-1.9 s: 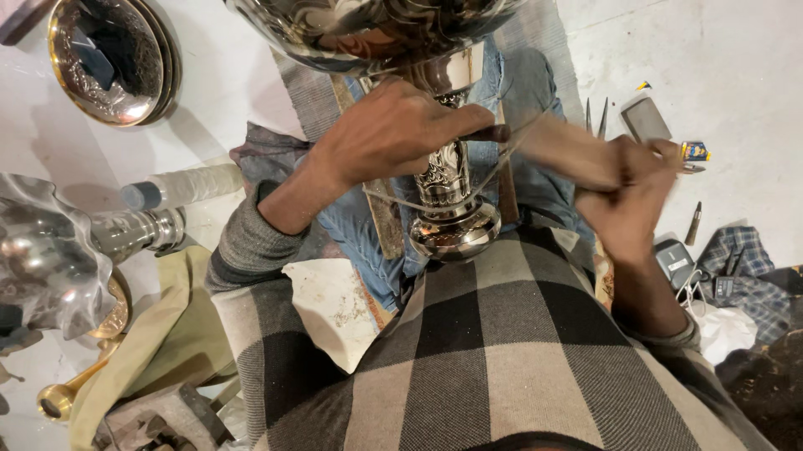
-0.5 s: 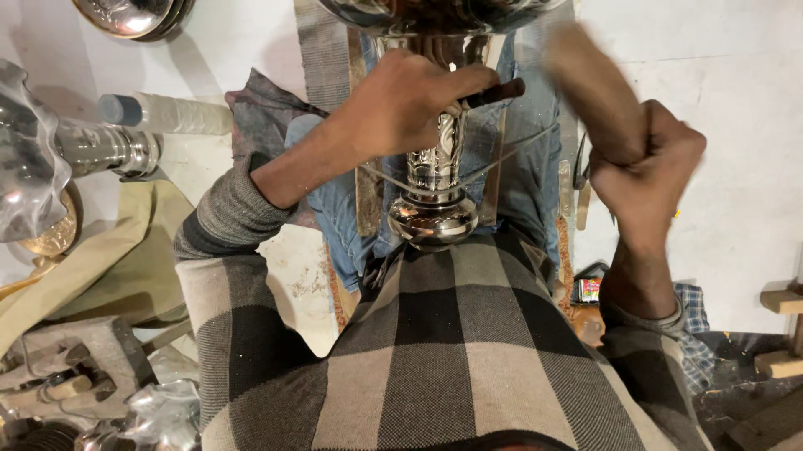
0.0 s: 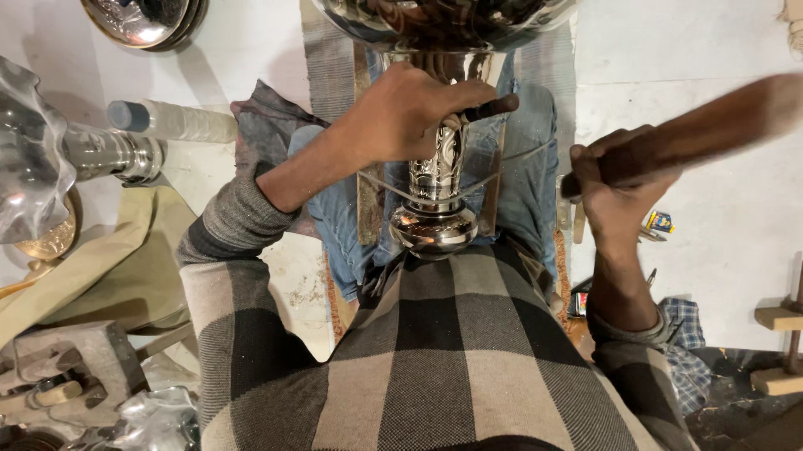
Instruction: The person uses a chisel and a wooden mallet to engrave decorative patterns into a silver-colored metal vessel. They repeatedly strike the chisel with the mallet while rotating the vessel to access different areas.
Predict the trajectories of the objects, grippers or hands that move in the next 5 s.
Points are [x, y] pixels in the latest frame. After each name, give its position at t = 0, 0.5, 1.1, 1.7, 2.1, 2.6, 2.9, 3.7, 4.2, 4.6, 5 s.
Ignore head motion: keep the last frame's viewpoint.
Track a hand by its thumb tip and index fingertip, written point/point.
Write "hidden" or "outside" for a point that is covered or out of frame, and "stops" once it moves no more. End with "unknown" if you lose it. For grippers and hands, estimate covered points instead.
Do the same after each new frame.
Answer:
wooden mallet stick: [684, 138] [566, 123] [554, 136] [570, 145] [550, 123] [634, 158] [597, 148] [574, 160] [587, 185] [555, 171] [585, 130]
small dark chisel: [487, 109] [488, 106] [493, 108] [497, 113] [489, 114] [492, 123] [490, 127] [490, 136] [491, 141] [492, 142] [491, 114]
left hand: [436, 124]/[492, 92] [439, 124]/[489, 93] [439, 103]/[504, 89] [448, 98]/[508, 90] [452, 94]/[511, 94] [463, 108]/[495, 105] [463, 113]/[500, 108] [452, 129]/[501, 116] [441, 122]/[497, 112] [448, 117]/[519, 120] [430, 117]/[496, 95]
right hand: [579, 159]/[593, 175] [575, 177]/[590, 168] [510, 192]/[522, 184] [551, 190]/[563, 184] [546, 191]/[557, 183] [552, 177]/[563, 180] [538, 189]/[549, 185] [536, 188]/[554, 182] [531, 178]/[539, 183] [527, 192]/[546, 169] [524, 183]/[536, 187]

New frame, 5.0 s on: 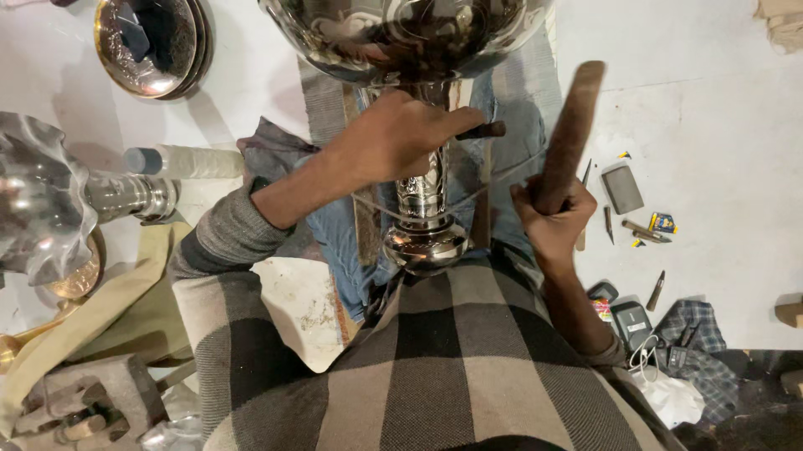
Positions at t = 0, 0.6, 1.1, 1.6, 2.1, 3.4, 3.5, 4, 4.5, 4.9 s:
wooden mallet stick: [571, 138] [643, 177] [595, 209] [560, 145] [582, 96] [529, 125] [519, 124] [528, 157] [618, 178] [558, 129]
small dark chisel: [477, 132] [473, 144] [421, 101] [432, 126] [447, 130] [445, 135] [450, 134] [448, 134] [475, 142] [474, 137]
left hand: [421, 139]/[479, 114] [421, 153]/[473, 124] [413, 132]/[425, 90] [398, 137]/[431, 111] [417, 135]/[439, 114] [415, 144]/[452, 115] [415, 141]/[457, 111] [428, 134]/[462, 124] [434, 128]/[479, 120] [428, 128]/[473, 116]
right hand: [519, 192]/[530, 195] [544, 188]/[566, 191] [501, 205]/[519, 201] [511, 204]/[528, 193] [555, 172]/[577, 159] [554, 185]/[586, 168] [561, 187]/[585, 174] [560, 204]/[579, 204] [543, 199]/[553, 205] [556, 192]/[575, 196]

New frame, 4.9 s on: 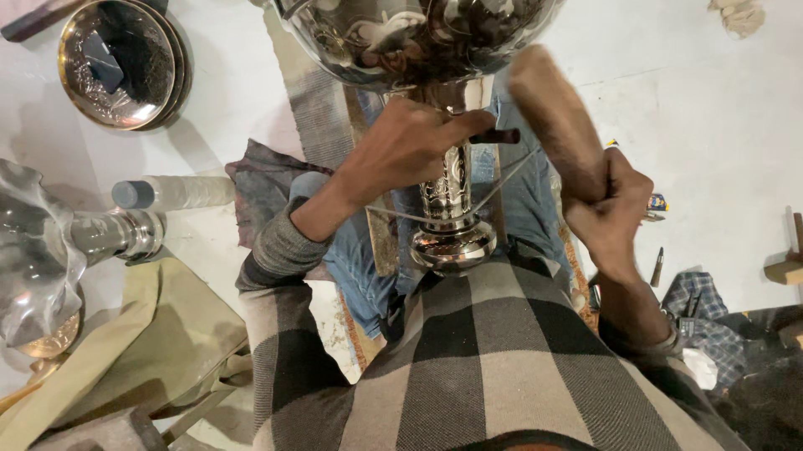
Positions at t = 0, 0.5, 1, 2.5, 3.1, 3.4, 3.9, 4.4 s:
wooden mallet stick: [562, 123] [550, 142] [589, 43] [530, 106] [479, 116] [466, 115] [452, 133] [466, 127]
small dark chisel: [491, 137] [450, 125] [314, 237] [465, 139] hidden hidden hidden hidden
large engraved silver vessel: [430, 85] [430, 85] [443, 98] [441, 117] stops
left hand: [444, 132]/[490, 116] [427, 120]/[456, 100] [316, 209]/[302, 205] [442, 167]/[456, 120] [446, 174]/[452, 131] [441, 174]/[446, 134] [443, 181]/[447, 153] [449, 178]/[452, 147]
right hand: [566, 182]/[585, 183] [546, 190]/[570, 193] [586, 4]/outside [589, 144]/[600, 115] [596, 138]/[604, 107] [580, 143]/[597, 110] [563, 149]/[570, 117] [576, 137]/[587, 104]

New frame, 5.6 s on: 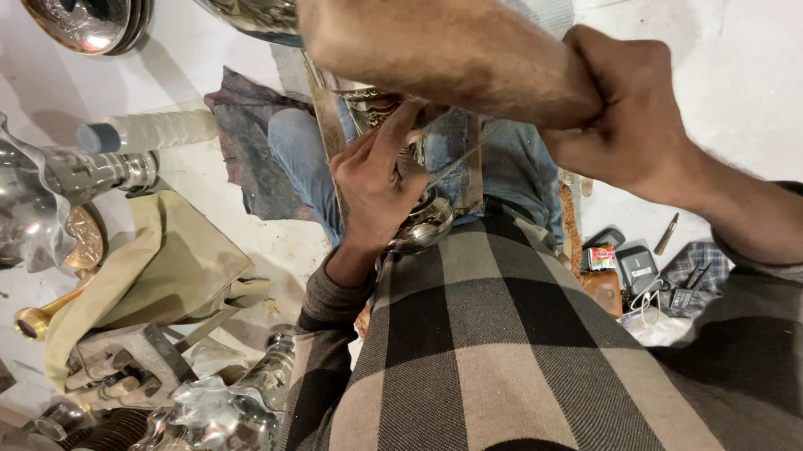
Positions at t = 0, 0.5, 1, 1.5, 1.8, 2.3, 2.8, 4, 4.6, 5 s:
wooden mallet stick: [452, 56] [448, 74] [461, 72] [567, 55] [542, 73] [534, 102] [614, 81] [545, 134] [567, 124] [600, 112]
small dark chisel: [424, 115] [421, 125] [430, 117] [447, 111] [452, 107] [453, 119] [460, 127] [452, 138] [432, 108] [457, 108]
left hand: [403, 156]/[405, 102] [401, 159]/[410, 103] [397, 154]/[410, 97] [404, 160]/[428, 101] [416, 158]/[434, 95] [413, 165]/[436, 104] [417, 166]/[447, 114] [408, 175]/[436, 132] [388, 149]/[410, 103] [399, 151]/[447, 84]
right hand: [538, 123]/[564, 98] [564, 122]/[574, 94] [568, 123]/[575, 87] [551, 125]/[571, 120] [584, 141]/[604, 135] [585, 150]/[607, 140] [573, 158]/[591, 168] [595, 181]/[606, 169] [504, 183]/[517, 178] [551, 189]/[566, 189]

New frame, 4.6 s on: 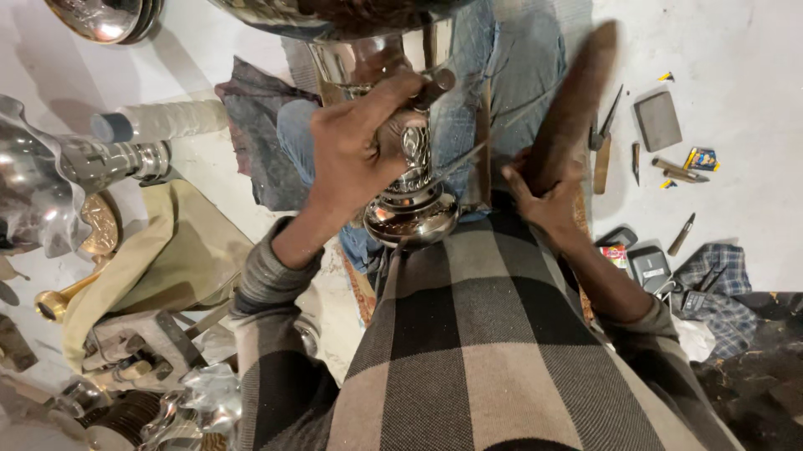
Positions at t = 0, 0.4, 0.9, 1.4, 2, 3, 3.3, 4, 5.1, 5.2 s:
wooden mallet stick: [571, 110] [604, 97] [572, 107] [623, 81] [616, 50] [434, 65] [412, 40] [407, 72] [373, 122] [346, 122]
small dark chisel: [429, 91] [454, 92] [453, 94] [448, 96] [433, 103] [398, 115] [404, 109] [396, 121] hidden hidden
left hand: [387, 134]/[406, 86] [397, 136]/[443, 66] [392, 132]/[438, 74] [392, 140]/[431, 77] [386, 142]/[416, 89] [379, 131]/[394, 98] [376, 140]/[386, 99] [384, 138]/[384, 114] [387, 145]/[394, 132] [389, 143]/[396, 143]
right hand: [507, 171]/[520, 166] [553, 177]/[569, 177] [574, 177]/[602, 180] [568, 159]/[610, 173] [566, 140]/[581, 131] [576, 105]/[593, 73] [533, 108]/[547, 70] [551, 89]/[550, 47] [514, 116]/[508, 78] [514, 127]/[507, 87]

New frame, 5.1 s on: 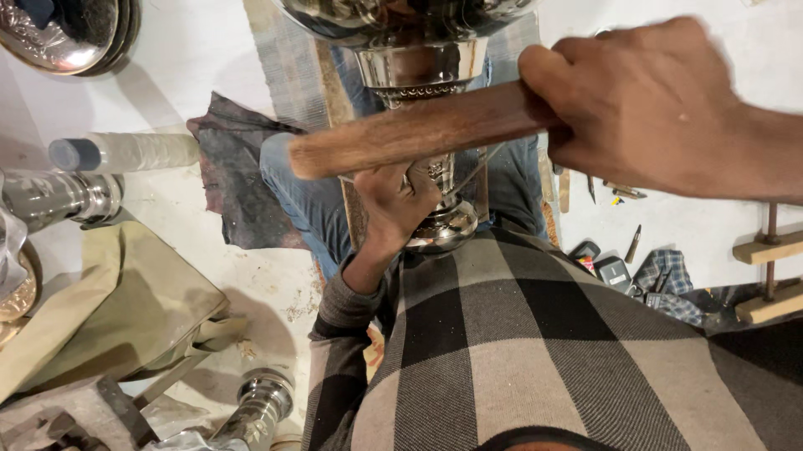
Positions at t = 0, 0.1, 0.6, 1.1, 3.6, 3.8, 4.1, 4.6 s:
wooden mallet stick: [427, 129] [401, 129] [421, 138] [413, 145] hidden hidden [660, 102] [583, 131]
small dark chisel: hidden hidden hidden hidden [376, 106] [364, 111] [399, 111] [419, 151]
left hand: [416, 160]/[424, 147] [415, 160]/[421, 159] [425, 173]/[426, 162] [426, 170]/[429, 168] [406, 121]/[390, 100] [401, 125]/[378, 92] [414, 137]/[412, 100] [401, 151]/[417, 143]
right hand: [557, 121]/[561, 86] [558, 130]/[561, 93] [565, 128]/[574, 103] [562, 128]/[572, 111] outside unknown

